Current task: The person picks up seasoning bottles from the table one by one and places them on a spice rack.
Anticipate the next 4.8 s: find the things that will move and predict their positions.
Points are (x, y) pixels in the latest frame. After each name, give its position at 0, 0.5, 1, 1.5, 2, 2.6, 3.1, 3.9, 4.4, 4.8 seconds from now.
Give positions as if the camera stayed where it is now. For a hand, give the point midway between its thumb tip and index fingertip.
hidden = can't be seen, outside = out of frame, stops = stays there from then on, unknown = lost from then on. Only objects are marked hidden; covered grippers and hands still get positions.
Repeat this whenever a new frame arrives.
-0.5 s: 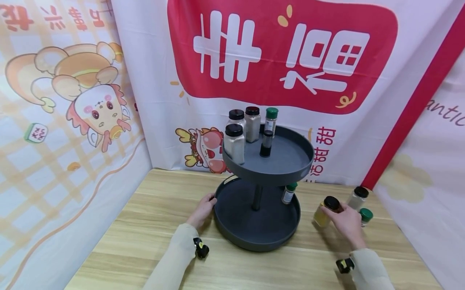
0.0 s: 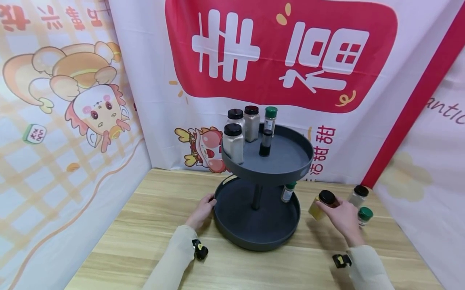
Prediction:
black-capped jar of yellow spice: (321, 205) (319, 203) (314, 199) (306, 199) (300, 199) (295, 199) (294, 200) (292, 203) stops
right hand: (318, 202) (316, 201) (310, 197) (302, 196) (296, 197) (291, 196) (289, 197) (287, 199) stops

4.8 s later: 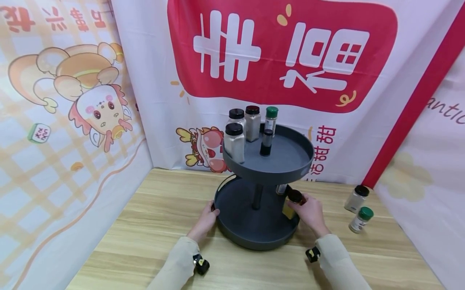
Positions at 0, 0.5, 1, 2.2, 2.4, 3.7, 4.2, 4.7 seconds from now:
black-capped jar of yellow spice: (291, 205) (291, 204) (291, 205) (289, 195) stops
left hand: (214, 204) (214, 201) (215, 193) (214, 195) (214, 196) (215, 203) (215, 206) (213, 199)
right hand: (287, 201) (287, 201) (288, 199) (318, 199) (322, 198) (351, 197) (358, 203) (360, 208)

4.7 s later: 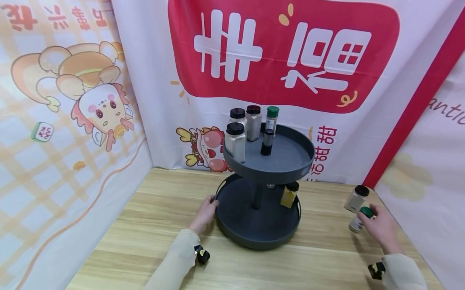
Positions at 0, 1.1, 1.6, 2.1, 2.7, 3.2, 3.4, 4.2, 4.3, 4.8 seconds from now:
small green-capped spice bottle: (361, 219) (362, 219) (361, 217) (360, 219) (356, 215) (344, 210) (339, 208) (328, 202) (327, 202) (319, 197)
right hand: (360, 208) (360, 214) (357, 217) (356, 218) (352, 214) (340, 209) (335, 207) (324, 199) (323, 199) (315, 192)

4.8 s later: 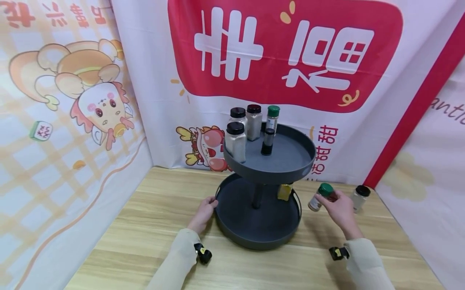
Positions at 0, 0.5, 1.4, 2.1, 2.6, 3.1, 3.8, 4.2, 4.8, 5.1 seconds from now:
small green-capped spice bottle: (320, 197) (313, 196) (300, 202) (296, 206) (296, 205) (296, 206) (296, 206) (296, 205) (293, 197) (293, 197)
right hand: (316, 193) (306, 192) (292, 197) (290, 202) (290, 203) (290, 203) (290, 203) (291, 202) (299, 202) (304, 203)

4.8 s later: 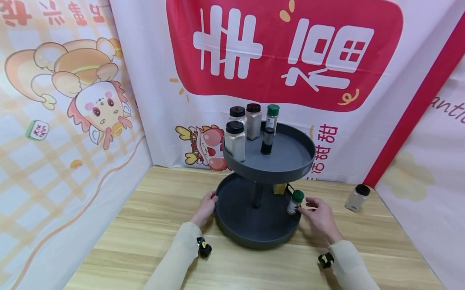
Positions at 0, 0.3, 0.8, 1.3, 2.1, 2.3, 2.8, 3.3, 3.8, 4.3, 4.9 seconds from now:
left hand: (214, 194) (214, 195) (214, 197) (214, 199) (216, 203) (216, 204) (214, 204) (213, 194) (214, 193) (214, 195) (214, 198)
right hand: (298, 202) (303, 202) (311, 202) (323, 202) (339, 203) (342, 203) (348, 203) (353, 203) (357, 203) (357, 202) (359, 198)

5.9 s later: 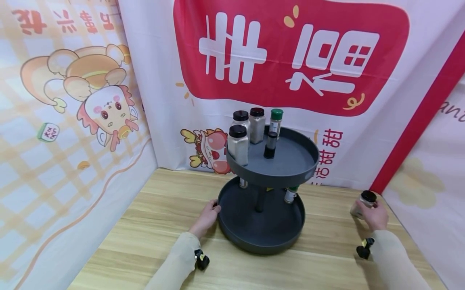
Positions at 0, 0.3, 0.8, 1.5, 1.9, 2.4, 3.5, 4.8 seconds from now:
black-capped jar of beige spice: (363, 204) (364, 204) (363, 204) (363, 206) (363, 206) (358, 206) (341, 201) (329, 203)
right hand: (362, 200) (361, 201) (361, 201) (360, 203) (360, 203) (354, 200) (336, 196) (325, 197)

